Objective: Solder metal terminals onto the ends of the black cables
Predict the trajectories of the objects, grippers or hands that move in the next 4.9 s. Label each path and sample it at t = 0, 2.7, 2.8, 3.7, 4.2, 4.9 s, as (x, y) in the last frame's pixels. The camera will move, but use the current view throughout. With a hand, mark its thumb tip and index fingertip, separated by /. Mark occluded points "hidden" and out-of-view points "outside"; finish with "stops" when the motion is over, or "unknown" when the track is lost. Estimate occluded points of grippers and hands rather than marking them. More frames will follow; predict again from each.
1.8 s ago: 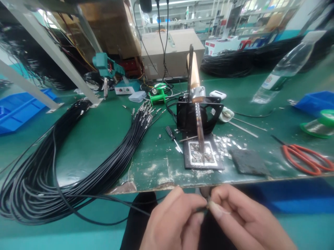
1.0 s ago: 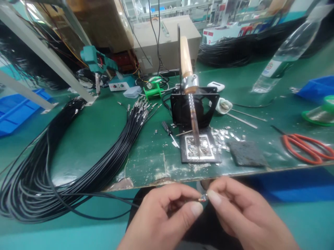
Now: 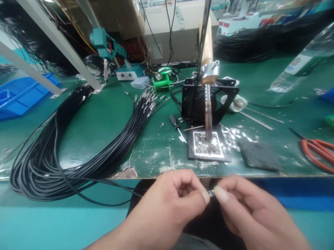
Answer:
black cable with metal terminal: (111, 183) (125, 175) (125, 175) (123, 173) stops
thin silver solder wire: hidden hidden (216, 168) (212, 162) (212, 160) (211, 159)
left hand: (210, 196)/(204, 206) (207, 169)/(203, 173) (208, 167)/(204, 171) (208, 163)/(203, 168) (209, 161)/(203, 164) (210, 158)/(203, 162)

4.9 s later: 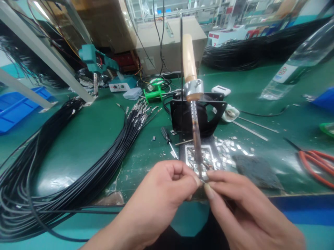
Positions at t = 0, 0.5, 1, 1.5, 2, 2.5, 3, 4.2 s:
right hand: (209, 191)/(208, 192) (211, 192)/(210, 192) (212, 192)/(212, 194) (213, 194)/(212, 196) (212, 192)/(211, 194) (212, 191)/(212, 195) stops

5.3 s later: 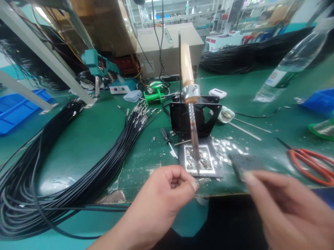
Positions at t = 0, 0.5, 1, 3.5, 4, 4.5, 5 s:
black cable with metal terminal: (102, 208) (94, 213) (85, 217) (94, 218) (100, 219) (103, 215) (94, 216)
dark gray square pad: (249, 165) (250, 168) (232, 198) (247, 172) stops
thin silver solder wire: hidden (268, 178) hidden outside outside outside outside
left hand: (198, 186)/(195, 194) (197, 196)/(195, 203) (200, 206)/(192, 220) (198, 244)/outside (191, 225)/(196, 239) (199, 228)/(200, 236) (200, 225)/(196, 237)

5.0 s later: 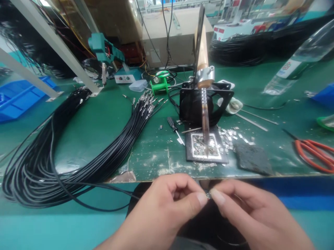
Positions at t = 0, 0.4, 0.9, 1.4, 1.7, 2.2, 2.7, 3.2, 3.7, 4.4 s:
black cable with metal terminal: (111, 187) (111, 187) (111, 185) (111, 183) (112, 182) (111, 182) (112, 182) (113, 179) (117, 176) (121, 172)
thin silver solder wire: (230, 242) (229, 242) (229, 239) (230, 234) hidden hidden hidden hidden (216, 172) (210, 163)
left hand: (209, 198)/(204, 209) (208, 199)/(202, 206) (209, 193)/(205, 201) (211, 192)/(204, 194) (212, 188)/(204, 190) (217, 190)/(204, 191) (217, 187)/(204, 190) (212, 180)/(203, 181) (209, 174)/(204, 175) (209, 164)/(203, 167)
right hand: (210, 193)/(209, 208) (208, 189)/(210, 199) (210, 187)/(216, 209) (207, 186)/(216, 203) (206, 179)/(211, 197) (207, 180)/(210, 199) (209, 179)/(213, 198) (238, 176)/(230, 161) (221, 172)/(219, 173) (216, 167)/(216, 169)

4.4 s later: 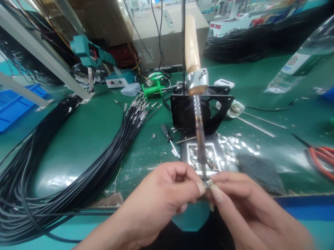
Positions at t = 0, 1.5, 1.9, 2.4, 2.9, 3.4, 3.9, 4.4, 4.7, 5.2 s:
thin silver solder wire: (209, 185) (208, 181) (207, 181) (215, 176) (208, 179) stops
right hand: (217, 191)/(216, 194) (215, 189)/(210, 187) (214, 190)/(209, 187) (220, 179)/(218, 178) (208, 176)/(208, 195) (208, 175)/(211, 198) (208, 173)/(211, 195) (210, 173)/(211, 197) (211, 174)/(213, 200) (213, 173)/(212, 186)

